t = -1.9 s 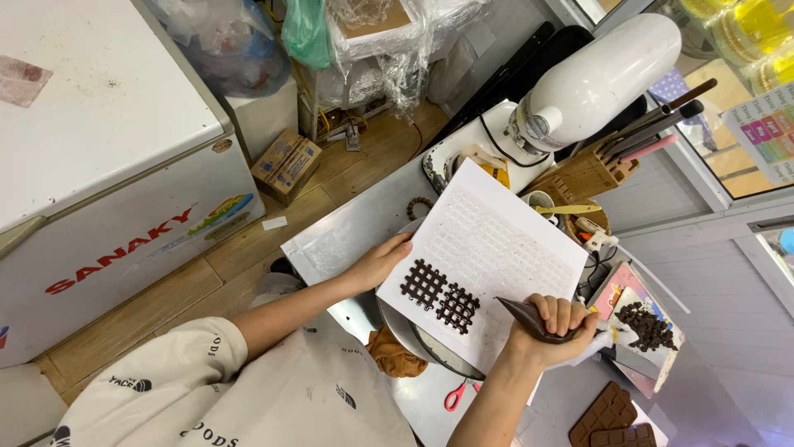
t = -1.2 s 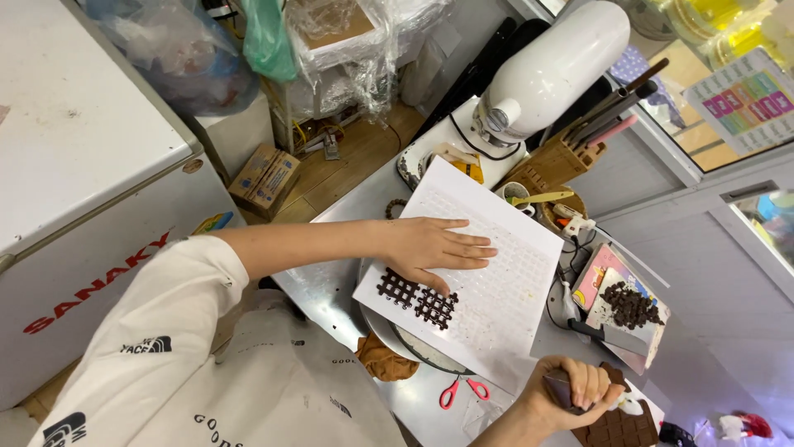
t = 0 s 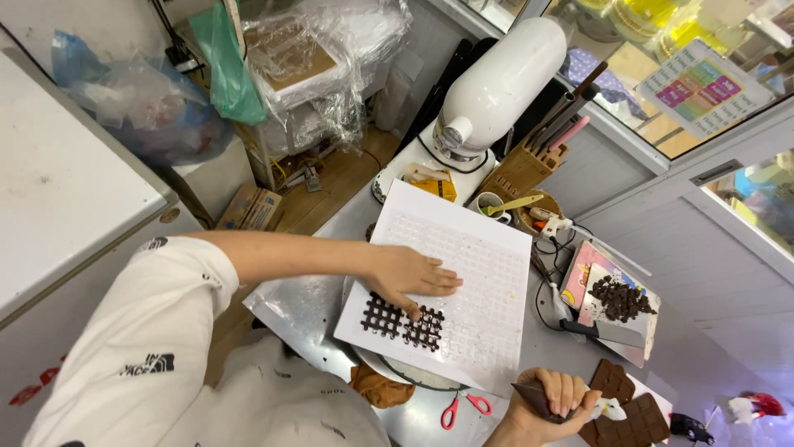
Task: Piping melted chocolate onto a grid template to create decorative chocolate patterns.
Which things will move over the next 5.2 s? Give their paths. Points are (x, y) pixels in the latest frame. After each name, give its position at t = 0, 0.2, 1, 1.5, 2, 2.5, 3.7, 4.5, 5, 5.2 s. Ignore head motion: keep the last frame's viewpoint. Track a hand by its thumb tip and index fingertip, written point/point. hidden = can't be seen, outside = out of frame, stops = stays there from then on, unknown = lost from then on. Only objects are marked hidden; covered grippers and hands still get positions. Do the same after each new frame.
chocolate-filled piping bag: (546, 402) (548, 402) (508, 356) (506, 353) (508, 353) (516, 355) (532, 369) (524, 366) stops
left hand: (423, 311)/(466, 281) (421, 317)/(466, 283) (429, 313)/(455, 276) (428, 315)/(454, 276) (429, 316)/(454, 275) (428, 316)/(454, 275) (429, 321)/(472, 280) (424, 321)/(469, 281) (433, 328)/(473, 284) (434, 324)/(471, 282)
right hand: (602, 393)/(572, 413) (603, 393)/(575, 412) (561, 339)/(531, 354) (556, 334)/(527, 349) (560, 334)/(530, 350) (569, 337)/(545, 354) (580, 348)/(561, 370) stops

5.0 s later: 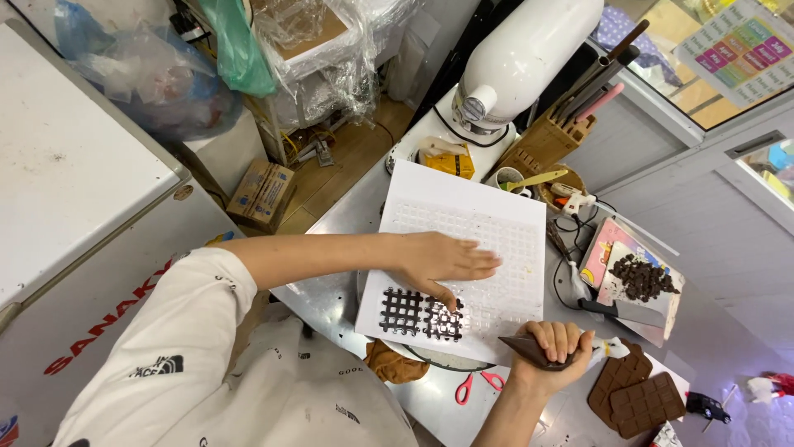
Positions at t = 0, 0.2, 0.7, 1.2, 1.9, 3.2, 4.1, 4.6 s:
chocolate-filled piping bag: (538, 354) (539, 353) (526, 346) (510, 329) (508, 330) (505, 348) (506, 360) (507, 361)
left hand: (448, 315)/(489, 269) (449, 310)/(486, 267) (369, 220)/(353, 184) (348, 239)/(354, 228) (348, 231)/(368, 233) (343, 227)/(366, 229) stops
right hand: (595, 331)/(574, 354) (596, 332)/(574, 355) (596, 342)/(562, 351) (557, 320)/(531, 330) (555, 318)/(527, 330) (550, 330)/(525, 346) (549, 342)/(527, 359) (549, 341)/(526, 360)

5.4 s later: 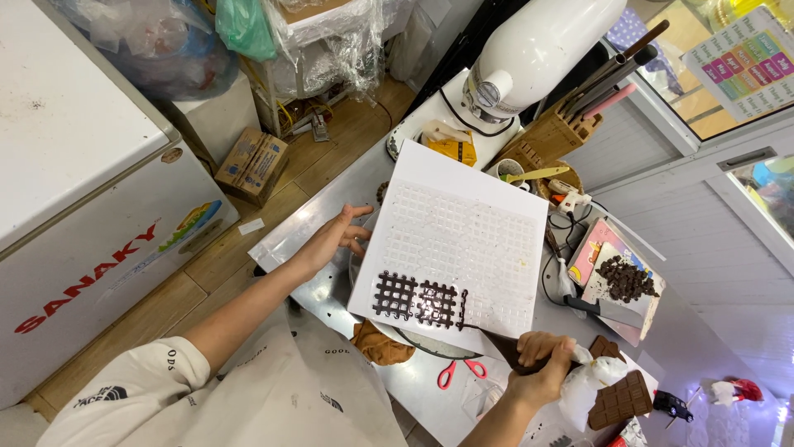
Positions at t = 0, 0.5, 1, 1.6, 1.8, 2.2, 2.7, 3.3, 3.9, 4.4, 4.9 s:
chocolate-filled piping bag: (522, 356) (528, 358) (530, 354) (527, 340) (528, 337) (527, 332) (516, 326) (514, 323) (528, 331) (517, 326) (502, 319)
right hand: (571, 342)/(546, 357) (579, 345)/(553, 358) (578, 340)/(552, 354) (575, 325)/(551, 341) (577, 322)/(552, 336) (578, 317)/(551, 331) (564, 310)/(539, 325) (557, 305)/(536, 319) (580, 316)/(555, 331) (566, 309)/(541, 325) (548, 299)/(526, 316)

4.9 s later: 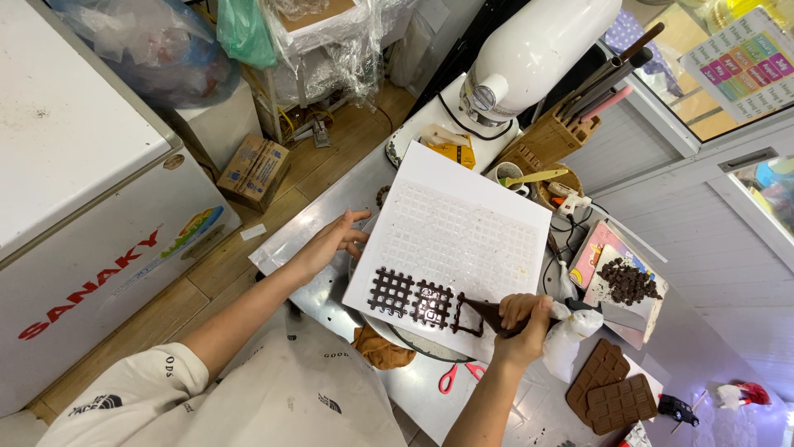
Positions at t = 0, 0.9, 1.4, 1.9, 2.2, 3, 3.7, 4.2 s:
chocolate-filled piping bag: (502, 320) (513, 324) (515, 320) (512, 325) (510, 333) (507, 343) (505, 350) (511, 341)
right hand: (548, 301)/(526, 317) (563, 306)/(538, 323) (563, 302)/(538, 318) (559, 306)/(537, 322) (557, 314)/(537, 328) (549, 319)/(531, 338) (545, 326)/(527, 346) (552, 319)/(532, 338)

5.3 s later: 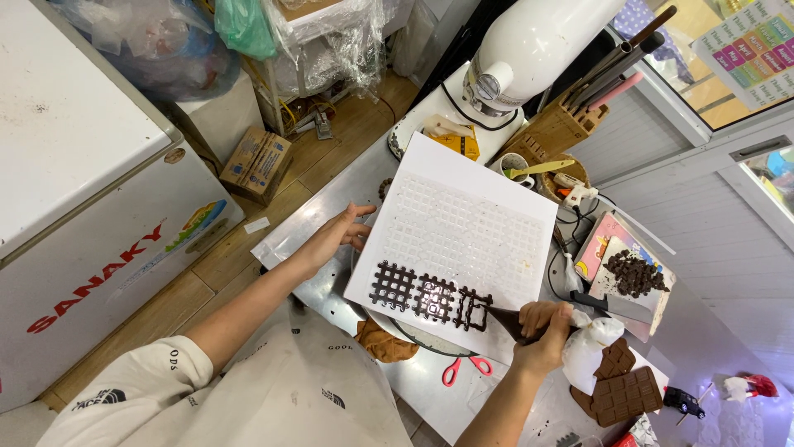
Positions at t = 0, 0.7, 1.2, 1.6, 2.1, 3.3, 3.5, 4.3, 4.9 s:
chocolate-filled piping bag: (524, 328) (522, 320) (521, 331) (520, 338) (519, 345) (521, 340) (516, 338) (514, 334) (528, 340)
right hand: (567, 308)/(546, 323) (565, 301)/(544, 318) (564, 312)/(542, 327) (562, 320)/(543, 336) (561, 329)/(542, 345) (570, 327)/(545, 342) (565, 324)/(541, 337) (560, 317)/(539, 332) (578, 324)/(554, 339)

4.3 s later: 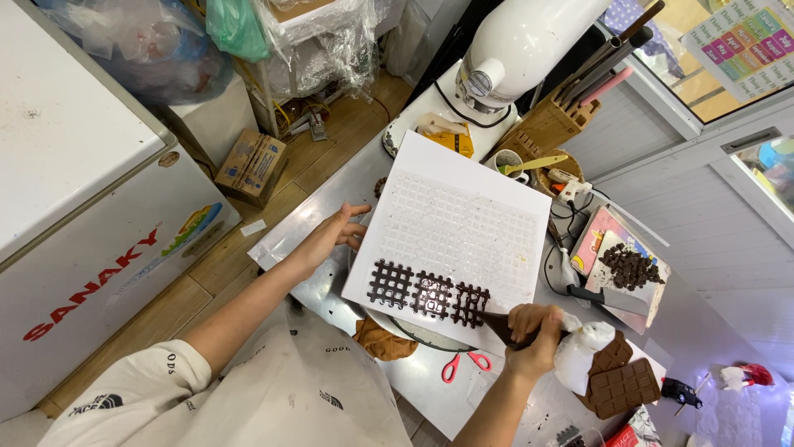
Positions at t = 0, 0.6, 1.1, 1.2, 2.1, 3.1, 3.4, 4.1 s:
chocolate-filled piping bag: (511, 330) (525, 336) (529, 338) (530, 338) (539, 338) (531, 330) (530, 330) (521, 325)
right hand: (557, 313)/(536, 328) (574, 319)/(551, 335) (580, 319)/(554, 336) (581, 320)/(554, 336) (598, 328)/(568, 339) (584, 314)/(557, 329) (584, 314)/(556, 329) (572, 307)/(546, 323)

